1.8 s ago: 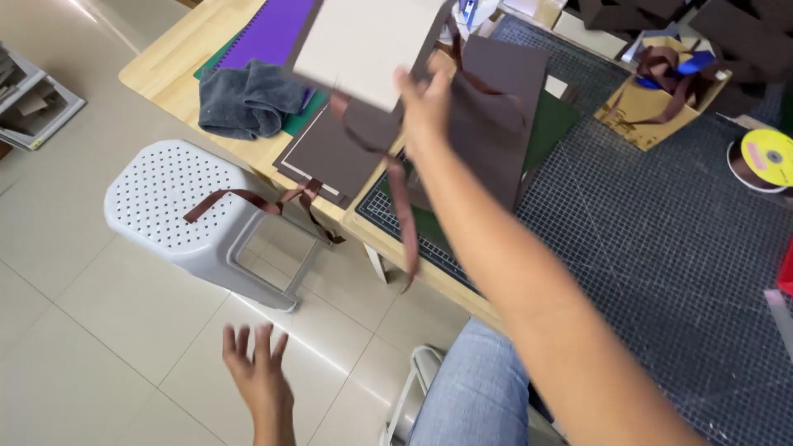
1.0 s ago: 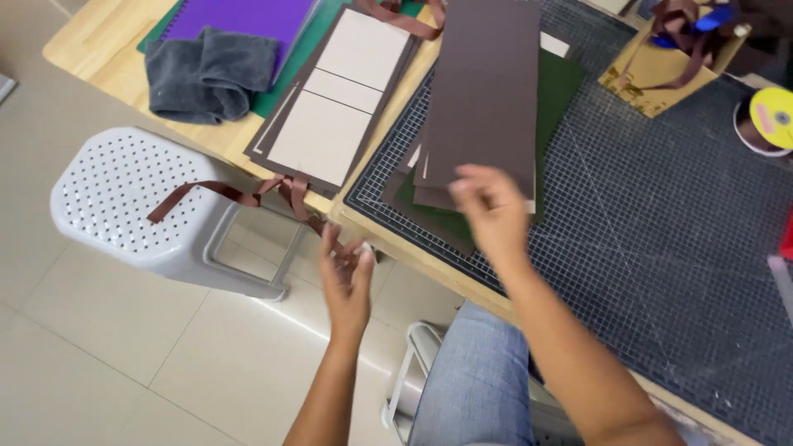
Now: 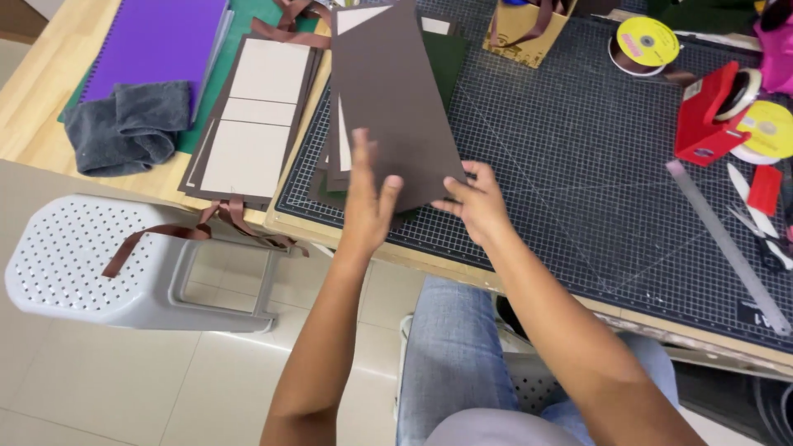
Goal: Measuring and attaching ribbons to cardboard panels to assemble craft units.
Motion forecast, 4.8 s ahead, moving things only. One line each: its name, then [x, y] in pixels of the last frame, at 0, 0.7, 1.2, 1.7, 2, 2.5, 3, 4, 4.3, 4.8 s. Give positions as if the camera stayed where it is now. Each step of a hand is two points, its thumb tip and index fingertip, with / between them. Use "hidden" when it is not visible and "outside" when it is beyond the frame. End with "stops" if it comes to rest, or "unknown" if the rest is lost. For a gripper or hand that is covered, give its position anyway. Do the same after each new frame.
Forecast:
brown and cream cardboard panel: [396, 109] [581, 188] [658, 181] [625, 170] stops
steel ruler: [727, 247] [727, 247] [727, 247] [727, 247] [709, 228] [710, 274] [756, 287] [677, 275] [682, 275] [685, 276]
left hand: [397, 175]/[361, 131] [512, 187]/[474, 120] [566, 265]/[536, 213] [588, 283]/[557, 216] [606, 270]/[620, 203] [600, 257]/[603, 201] [607, 267]/[602, 208] [597, 265]/[606, 218] [604, 266]/[612, 219] [605, 264]/[613, 219]
right hand: [449, 179]/[461, 163] [664, 275]/[672, 237] [652, 251]/[647, 225] [669, 251]/[686, 240] [735, 279]/[753, 272] [723, 350]/[749, 328] outside [700, 288]/[706, 273] [714, 286]/[713, 271] [701, 288]/[713, 273]

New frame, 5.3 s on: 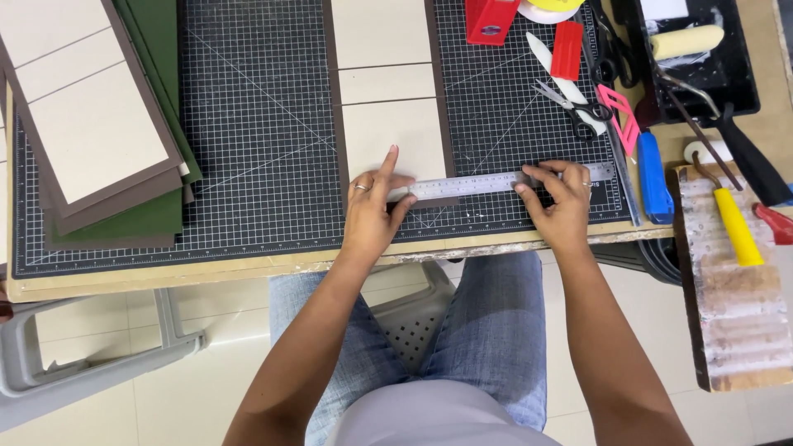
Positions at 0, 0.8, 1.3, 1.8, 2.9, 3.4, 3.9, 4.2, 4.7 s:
steel ruler: [498, 182] [497, 182] [497, 180] [497, 181] [501, 181] [507, 180] [509, 181] [517, 181] [518, 179]
left hand: [414, 197]/[394, 149] [414, 198]/[394, 148] [414, 198]/[394, 148] [414, 197]/[393, 148] [414, 196]/[393, 147] [399, 187]/[386, 148] [316, 105]/[265, 59] outside outside
right hand: [518, 185]/[525, 170] [518, 185]/[524, 168] [519, 184]/[524, 167] [518, 184]/[525, 168] [517, 185]/[524, 167] [519, 184]/[527, 166] [540, 179]/[550, 182] [546, 178]/[556, 178] [549, 177]/[558, 176]

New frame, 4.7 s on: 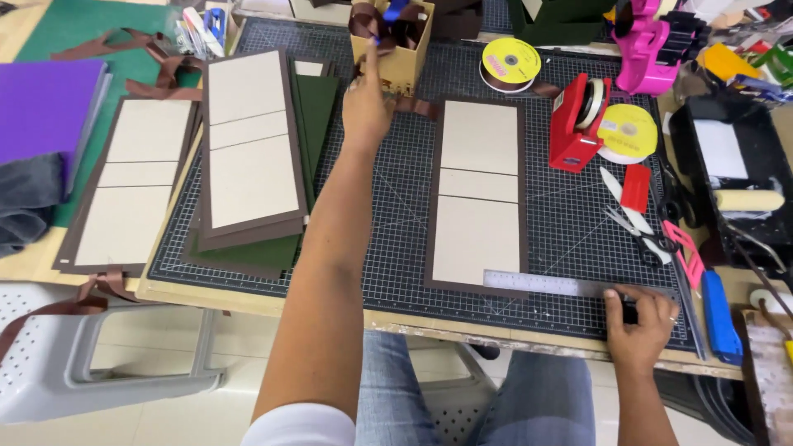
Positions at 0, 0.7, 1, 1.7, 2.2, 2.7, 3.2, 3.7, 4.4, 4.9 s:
brown satin ribbon strip: [409, 105] [381, 102] [381, 33] [422, 196] [543, 367] [547, 327] [579, 320] [624, 306] [665, 314] [602, 384]
left hand: [387, 102]/[371, 41] [412, 97]/[428, 55] [361, 34]/outside [466, 136]/[405, 160] [541, 340]/[519, 208] [539, 315]/[472, 250] [518, 256]/[463, 207] [496, 276]/[450, 243] [515, 292]/[470, 260] [554, 313]/[499, 246]
right hand: [611, 292]/[619, 292] [604, 295]/[611, 295] [609, 292]/[617, 291] [519, 307]/[519, 267] [551, 336]/[523, 371] [542, 341]/[553, 345] [610, 368]/[606, 366] outside outside [732, 412]/[749, 400]

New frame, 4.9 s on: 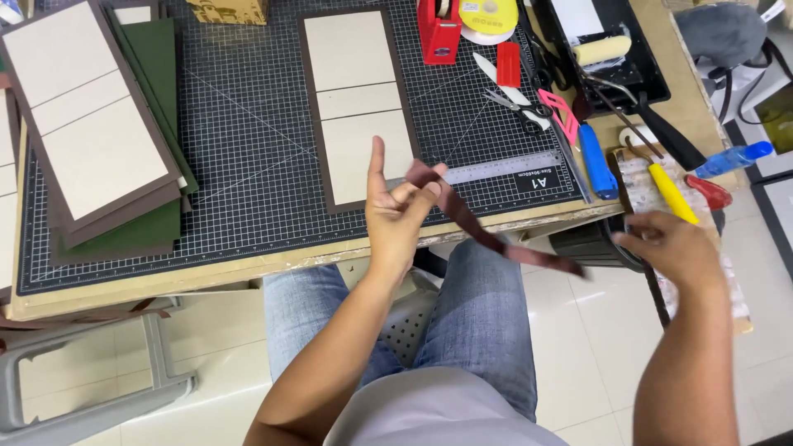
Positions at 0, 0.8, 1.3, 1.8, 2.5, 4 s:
brown satin ribbon strip: [489, 239] [478, 238] [477, 233] [464, 226] [456, 223] [395, 258]
long thin glue brush: [629, 125] [629, 125] [630, 113] [615, 10] [621, 12] [456, 212]
left hand: [433, 188]/[374, 143] [450, 213]/[416, 155] [434, 216]/[396, 155] [415, 208]/[378, 155] [411, 195]/[373, 146] [375, 221]/[326, 166]
right hand: [615, 237]/[628, 224] [552, 182]/[548, 179] [650, 108]/[638, 116] outside/[617, 7] [615, 0]/[615, 10] [416, 204]/[411, 202]

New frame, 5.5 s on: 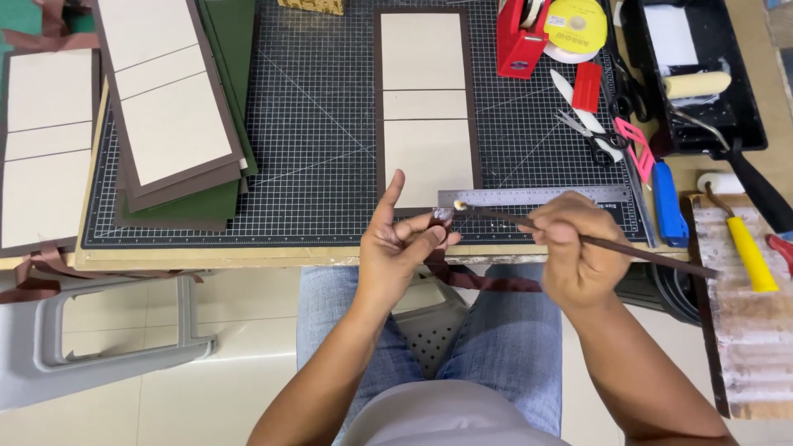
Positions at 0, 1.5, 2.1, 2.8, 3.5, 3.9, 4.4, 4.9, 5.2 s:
brown satin ribbon strip: [461, 276] [457, 278] [455, 276] [442, 245] [467, 253] [437, 275] [433, 247] stops
long thin glue brush: [586, 239] [542, 240] [575, 220] [724, 157] [707, 169] stops
left hand: [441, 237]/[401, 179] [440, 238]/[397, 178] [439, 237]/[401, 179] [438, 238]/[388, 170] [457, 261]/[390, 178] [440, 276]/[381, 197] [401, 226]/[376, 184] [406, 217]/[392, 182] [406, 220]/[394, 184]
right hand: [559, 219]/[536, 220] [506, 225]/[496, 227] [544, 205]/[529, 211] [725, 143]/[717, 146] [465, 256]/[436, 233] [435, 271]/[429, 264] [433, 230]/[436, 237] stops

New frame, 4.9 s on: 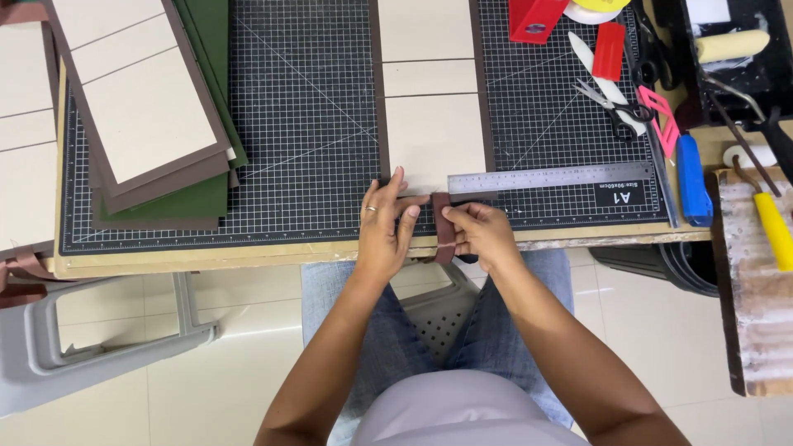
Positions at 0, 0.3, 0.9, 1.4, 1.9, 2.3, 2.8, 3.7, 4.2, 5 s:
left hand: [416, 206]/[399, 168] [416, 209]/[402, 170] [417, 199]/[404, 159] [434, 205]/[423, 163] [436, 205]/[424, 162] [433, 202]/[422, 161] [440, 226]/[435, 183] [390, 214]/[369, 174] [396, 218]/[372, 177] [398, 217]/[373, 175]
right hand: [444, 211]/[447, 218] [444, 210]/[446, 218] [444, 209]/[447, 217] [443, 209]/[446, 217] [446, 211]/[450, 214] [457, 229]/[467, 219] [465, 235]/[472, 226] [561, 51]/[581, 41] outside [544, 17]/[549, 21]

